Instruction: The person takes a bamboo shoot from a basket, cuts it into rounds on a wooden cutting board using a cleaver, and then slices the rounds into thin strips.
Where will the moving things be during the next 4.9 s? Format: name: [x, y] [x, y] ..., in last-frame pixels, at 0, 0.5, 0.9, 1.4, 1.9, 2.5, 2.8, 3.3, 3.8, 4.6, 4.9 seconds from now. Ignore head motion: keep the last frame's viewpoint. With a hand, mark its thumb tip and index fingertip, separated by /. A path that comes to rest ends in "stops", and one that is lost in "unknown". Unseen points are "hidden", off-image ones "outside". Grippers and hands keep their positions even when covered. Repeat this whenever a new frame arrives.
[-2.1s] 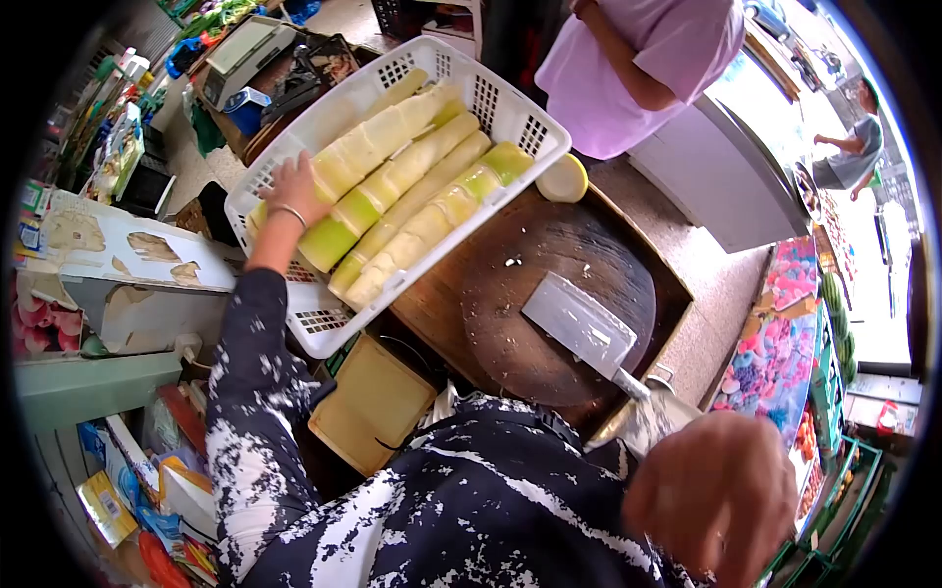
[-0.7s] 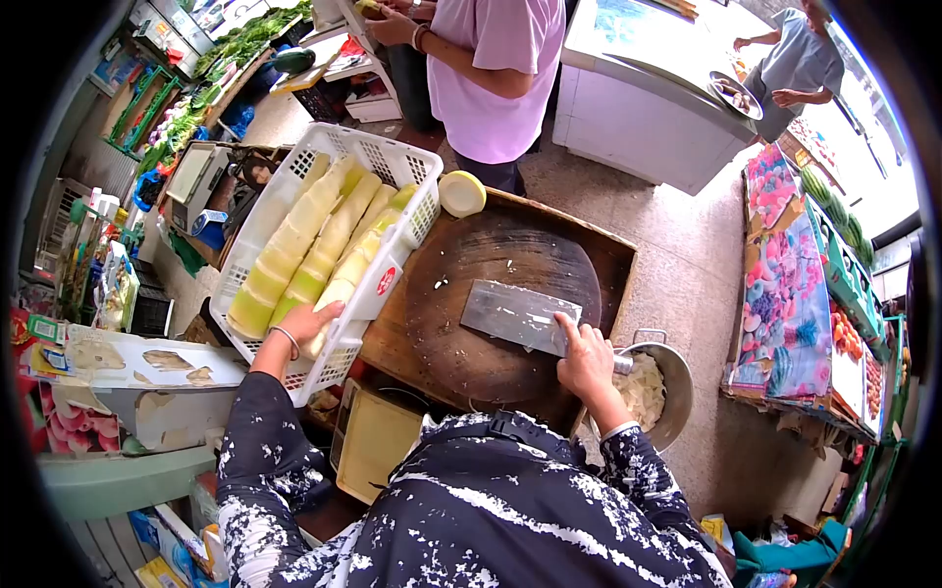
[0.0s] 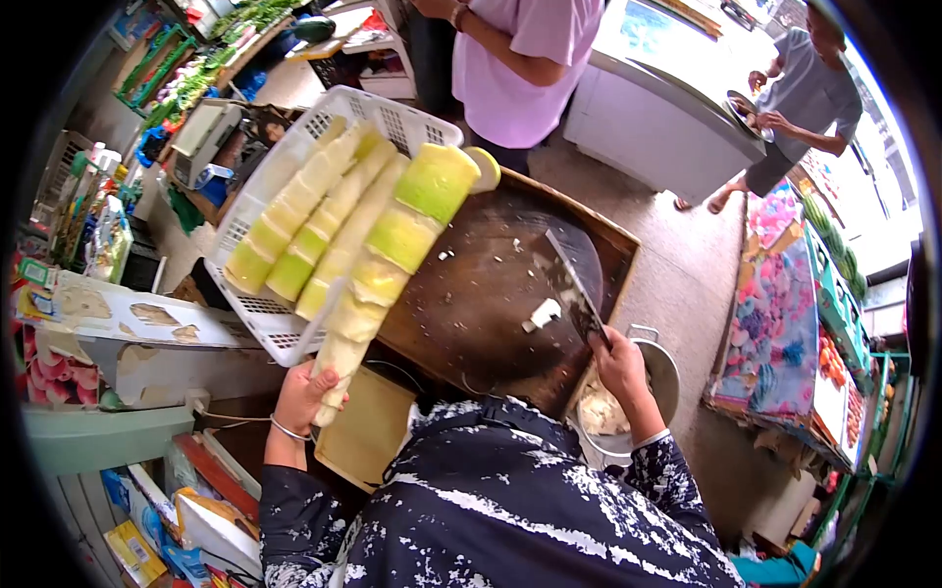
steel cleaver: [574, 287] [594, 285] [580, 287] [580, 280] [592, 301] [595, 326] [596, 302] [530, 290] stops
peeled bamboo shoot: [387, 268] [477, 327] [481, 314] [493, 303] [491, 303] [485, 302] [486, 302] [480, 307] stops
left hand: [332, 366]/[342, 368] [418, 383]/[406, 378] [500, 306]/[477, 277] [519, 289]/[497, 270] [512, 281]/[493, 268] [506, 282]/[482, 268] [515, 292]/[485, 269] [512, 287]/[482, 275] stops
right hand: [593, 335]/[593, 330] [607, 337]/[606, 334] [596, 336]/[594, 335] [593, 337]/[592, 331] [607, 355]/[606, 353] [615, 372]/[616, 375] [612, 358]/[612, 353] [568, 342]/[571, 335] stops

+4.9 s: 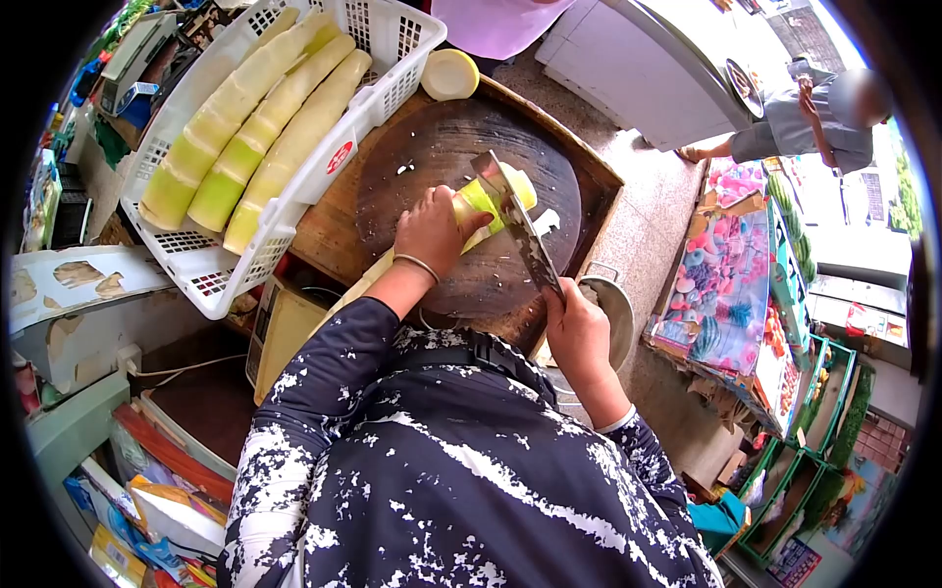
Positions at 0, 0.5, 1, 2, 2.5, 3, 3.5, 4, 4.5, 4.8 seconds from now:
steel cleaver: [518, 226] [512, 230] [504, 217] [487, 197] [499, 212] [478, 180] [504, 217] [531, 216] [519, 215] [504, 201]
peeled bamboo shoot: [445, 235] [441, 238] [440, 236] [431, 231] [429, 231] [429, 217] [432, 233] [416, 249] stops
left hand: [487, 214]/[447, 197] [485, 215]/[446, 199] [473, 239]/[449, 198] [448, 238]/[427, 198] [449, 239]/[426, 199] [446, 226]/[418, 191] [454, 243]/[430, 201] [454, 242]/[437, 205] stops
right hand: [550, 289]/[555, 285] [547, 287]/[557, 290] [539, 273]/[553, 282] [528, 255]/[532, 244] [544, 273]/[558, 272] [530, 229]/[546, 230] [546, 273]/[551, 261] [566, 280]/[578, 279] [557, 277]/[573, 274] [546, 259]/[560, 255]

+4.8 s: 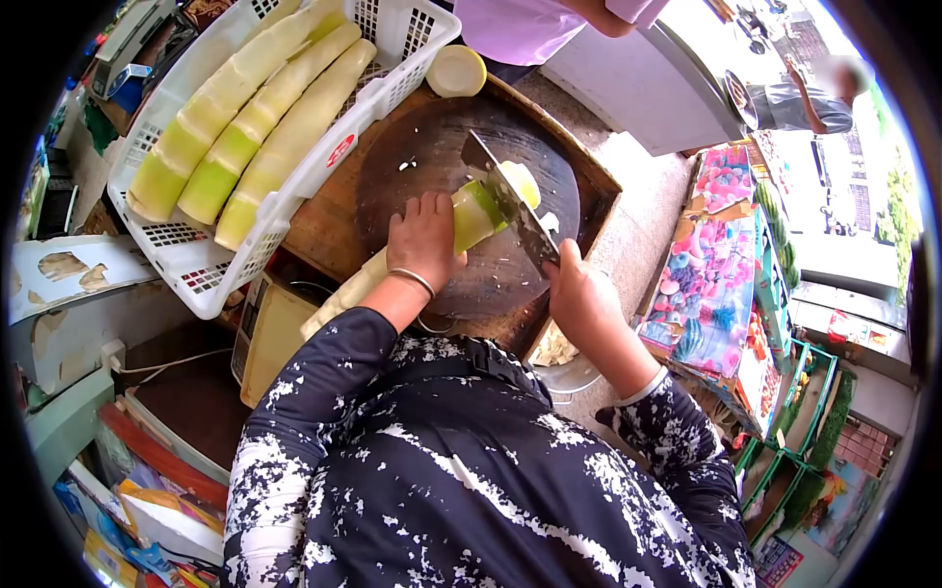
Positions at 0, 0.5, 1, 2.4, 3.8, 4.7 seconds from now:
steel cleaver: [511, 204] [486, 181] [491, 172] [502, 167] [460, 160] [510, 149]
peeled bamboo shoot: [412, 253] [415, 245] [415, 231] [389, 238] [382, 244] [382, 232]
left hand: [455, 242]/[444, 205] [452, 243]/[441, 202] [449, 236]/[428, 185] [444, 231]/[418, 186] [437, 229]/[419, 186] [437, 223]/[410, 185]
right hand: [550, 264]/[565, 261] [531, 238]/[535, 233] [522, 235]/[535, 232] [527, 231]/[542, 232] [498, 223]/[516, 212] [530, 207]/[526, 214]

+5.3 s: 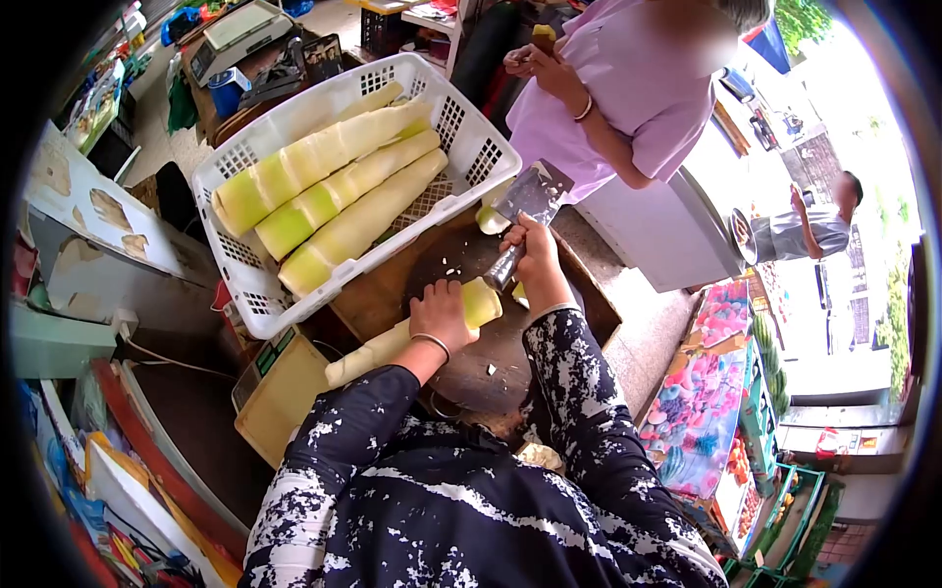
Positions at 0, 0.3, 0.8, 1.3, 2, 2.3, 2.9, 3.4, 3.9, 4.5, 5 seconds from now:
steel cleaver: [531, 203] [565, 233] [598, 362] [525, 333] [505, 326] [495, 310] [479, 299] [521, 322] [492, 311] [510, 301] [559, 219]
peeled bamboo shoot: [415, 332] [417, 327] [425, 325] [432, 351] [443, 348] [447, 346] [449, 342] [430, 350] stops
left hand: [468, 325]/[456, 289] [470, 324]/[455, 288] [455, 336]/[447, 271] [439, 368]/[435, 330] stops
right hand: [522, 206]/[523, 215] [559, 248]/[560, 256] [594, 409]/[600, 399] [546, 392]/[553, 373] [527, 391]/[534, 378] [525, 379]/[527, 360] [505, 358]/[508, 346] [532, 379]/[542, 374] [513, 379]/[522, 356] [519, 350]/[520, 349] [552, 231]/[550, 237]

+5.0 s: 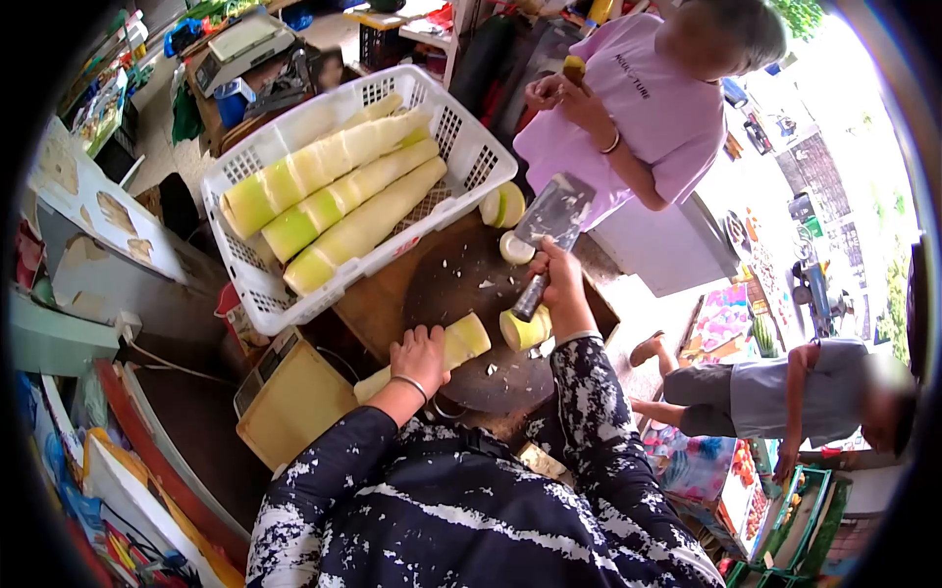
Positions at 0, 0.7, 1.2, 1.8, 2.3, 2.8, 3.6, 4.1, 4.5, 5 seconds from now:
steel cleaver: [552, 220] [535, 353] [496, 303] [472, 284] [497, 306] [471, 314] [435, 327] [459, 313] [481, 313] [474, 343]
peeled bamboo shoot: [427, 357] [459, 339] [453, 343] [448, 330] [445, 336] [441, 342] [435, 346] [419, 357] [429, 352] [435, 352]
left hand: [442, 371]/[435, 333] [472, 357]/[462, 312] [410, 385]/[395, 356] [403, 361]/[394, 367] [422, 356]/[413, 355] [428, 358]/[411, 358] [435, 363]/[413, 362] [423, 368]/[399, 355] [431, 359]/[420, 331] [433, 370]/[419, 344]
right hand: [545, 233]/[543, 239] [549, 403]/[555, 393] [519, 359]/[530, 346] [488, 333]/[500, 332] [515, 354]/[529, 350] [496, 362]/[509, 358] [471, 377]/[480, 374] [486, 354]/[500, 353] [492, 356]/[507, 357] [493, 391]/[506, 390]

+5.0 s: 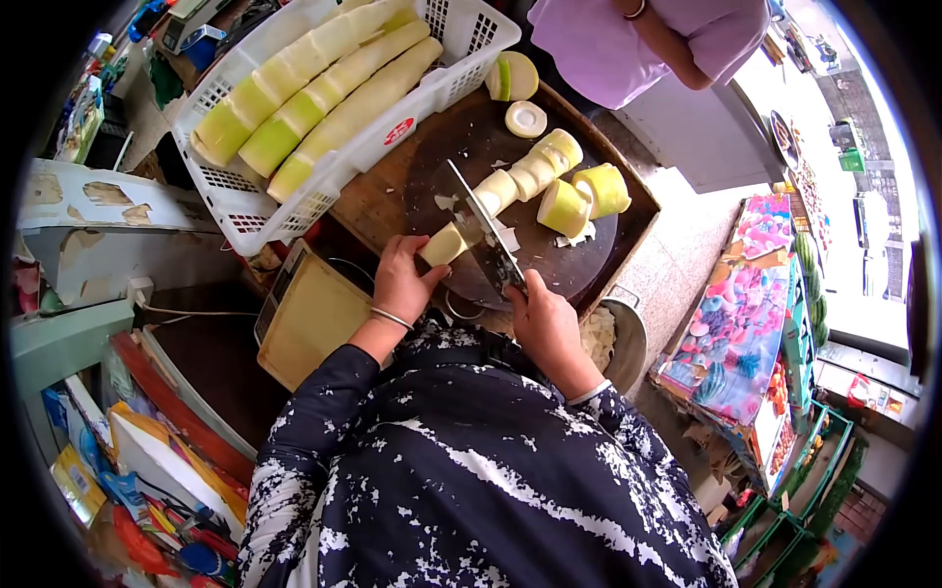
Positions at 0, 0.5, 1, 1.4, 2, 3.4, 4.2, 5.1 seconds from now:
steel cleaver: [484, 231] [474, 220] [516, 231] [526, 274] [536, 271] stops
peeled bamboo shoot: [445, 245] [447, 243] [426, 243] [435, 260] [468, 281] [483, 318] [491, 380] [420, 227]
left hand: [444, 267]/[425, 238] [444, 264]/[429, 243] [424, 258]/[411, 245] [408, 262]/[447, 242] [490, 311]/[489, 265] [499, 347]/[503, 326] [461, 414]/[498, 386] [447, 240]/[434, 224]
right hand: [512, 287]/[528, 286] [515, 267]/[529, 259] [554, 293]/[563, 286] [561, 310]/[573, 283] [492, 294]/[483, 264] [518, 311]/[496, 289] [522, 362]/[494, 348] [531, 77]/[528, 72]

